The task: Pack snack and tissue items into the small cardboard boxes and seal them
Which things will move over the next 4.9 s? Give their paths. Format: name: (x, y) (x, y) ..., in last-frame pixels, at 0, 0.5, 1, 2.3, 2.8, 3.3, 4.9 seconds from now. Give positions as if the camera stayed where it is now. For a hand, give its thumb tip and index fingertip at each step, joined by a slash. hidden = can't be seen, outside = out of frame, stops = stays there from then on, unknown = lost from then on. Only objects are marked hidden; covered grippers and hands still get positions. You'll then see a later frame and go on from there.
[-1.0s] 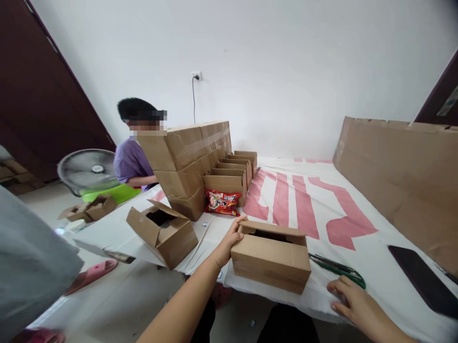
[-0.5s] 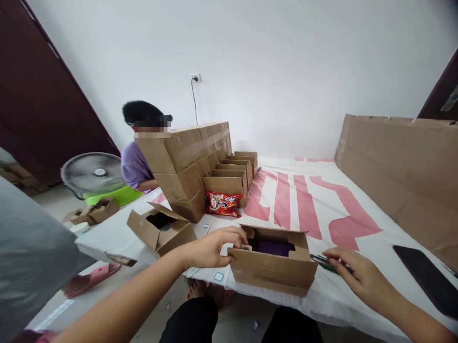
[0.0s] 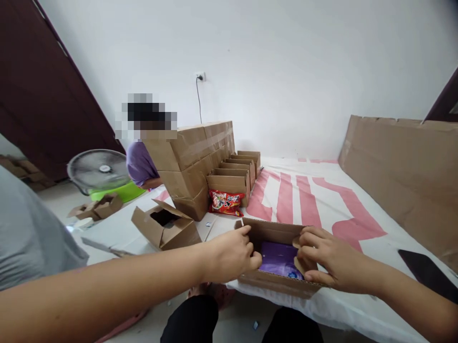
small cardboard box: (276, 261) (278, 261) (278, 260) (280, 273) (255, 239) (244, 229) (243, 221)
purple tissue pack: (280, 260) (280, 260) (280, 260) (286, 273) (282, 221) (283, 225) (309, 206)
left hand: (243, 269)/(258, 269) (236, 284)/(257, 265) (243, 302)/(259, 263) (250, 287)/(241, 275) (231, 267)/(225, 253) (222, 247)/(226, 230) (236, 247)/(234, 235)
right hand: (303, 277)/(302, 269) (301, 262)/(310, 260) (308, 294)/(294, 232) (271, 271)/(263, 266) (290, 228)/(293, 203) (287, 226)/(291, 210) (312, 202)/(306, 204)

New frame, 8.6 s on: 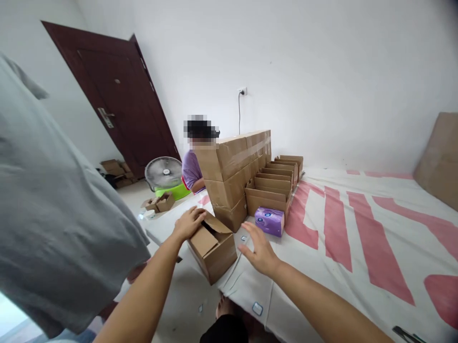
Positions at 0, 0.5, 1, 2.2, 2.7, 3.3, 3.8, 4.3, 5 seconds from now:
small cardboard box: (212, 245) (234, 268) (325, 323) (324, 327) (324, 337) (326, 332) (327, 330) (325, 331) (326, 327)
green utility knife: (409, 335) (409, 335) (409, 335) (440, 316) (316, 258) (457, 329) outside outside outside
left hand: (207, 213)/(205, 212) (225, 233)/(226, 225) (286, 267)/(287, 248) (283, 281)/(288, 256) (283, 281)/(288, 256) (283, 280)/(288, 257) (282, 280)/(287, 256) (282, 278)/(286, 256) (283, 278)/(286, 250)
right hand: (242, 245)/(243, 226) (251, 272)/(248, 255) (379, 329)/(353, 300) (442, 323)/(421, 298) (303, 262)/(287, 257) (440, 314)/(385, 304) outside (327, 287)/(328, 291) outside

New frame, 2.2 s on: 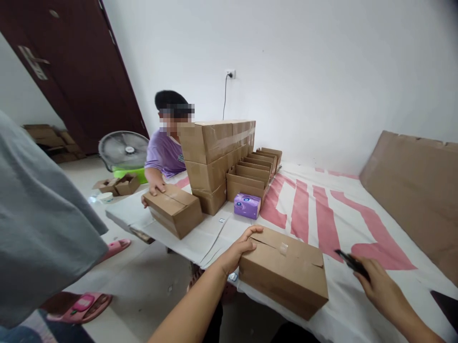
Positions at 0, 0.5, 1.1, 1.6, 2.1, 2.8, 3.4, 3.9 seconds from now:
green utility knife: (354, 264) (284, 227) (358, 258) (351, 298) (357, 301) (375, 307) stops
left hand: (255, 248)/(261, 231) (255, 248)/(261, 230) (256, 247)/(261, 232) (255, 248)/(260, 231) (255, 247)/(260, 231) (256, 246)/(259, 227) (246, 262)/(247, 258) (249, 270)/(257, 262)
right hand: (354, 269)/(346, 256) (273, 233)/(261, 230) (353, 257)/(324, 255) (356, 301)/(339, 291) (288, 250)/(289, 253) (377, 338)/outside (372, 326)/(367, 333) (359, 300)/(357, 309)

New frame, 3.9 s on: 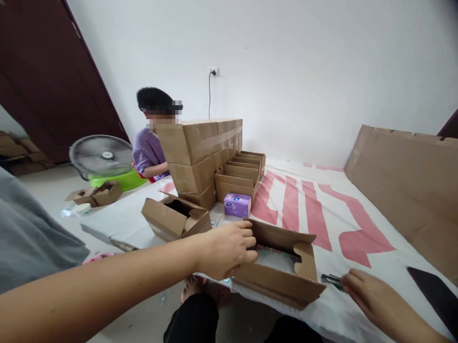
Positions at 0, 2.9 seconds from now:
small cardboard box: (276, 265) (274, 254)
pink and white wipes pack: (276, 259) (289, 235)
left hand: (239, 270)/(247, 262) (228, 258)/(243, 249)
right hand: (346, 285)/(344, 294) (297, 251)/(292, 219)

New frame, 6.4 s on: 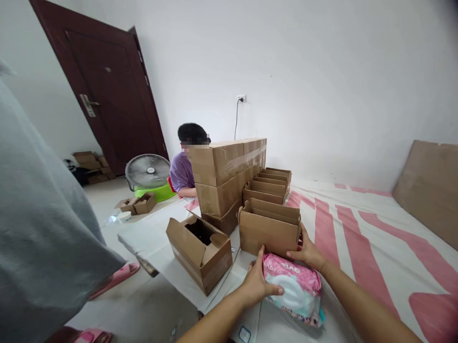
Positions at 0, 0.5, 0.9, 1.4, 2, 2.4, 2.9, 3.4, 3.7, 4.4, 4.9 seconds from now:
small cardboard box: (269, 232) (266, 222) (263, 203) stops
small cardboard box: (201, 252) (201, 252) (201, 252) (201, 252) (201, 252) (201, 252) (201, 252) (201, 252) (205, 253) (247, 283) (306, 325)
pink and white wipes pack: (293, 289) (293, 275) (285, 270) (263, 250) (256, 240) (260, 232) (260, 226) stops
left hand: (282, 297)/(261, 246) (282, 271)/(263, 242) (274, 267)/(260, 242) (254, 259)/(253, 240) (259, 256)/(261, 239) (266, 241)/(264, 229) (272, 235)/(266, 227) (201, 206)/(199, 204) (198, 225)/(194, 220) (241, 256)/(228, 240) (284, 279)/(281, 258)
right hand: (288, 252)/(299, 219) (280, 238)/(292, 211) (285, 232)/(287, 217) unknown

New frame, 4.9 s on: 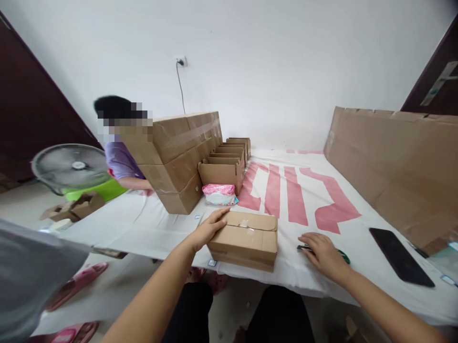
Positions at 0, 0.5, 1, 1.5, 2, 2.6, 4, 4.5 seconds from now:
green utility knife: (323, 252) (325, 256) (313, 231) (243, 203) (256, 205) (308, 236) (293, 248) (293, 248)
left hand: (228, 219)/(231, 209) (226, 222)/(229, 209) (221, 222)/(228, 210) (217, 222)/(227, 211) (218, 222)/(229, 212) (218, 222)/(228, 212) (211, 222)/(226, 208) (211, 221)/(225, 205)
right hand: (303, 253)/(297, 245) (308, 251)/(304, 241) (309, 232)/(306, 224) (235, 214)/(225, 210) (242, 221)/(239, 221) (309, 238)/(298, 233) (245, 213)/(246, 218) (303, 236)/(302, 236)

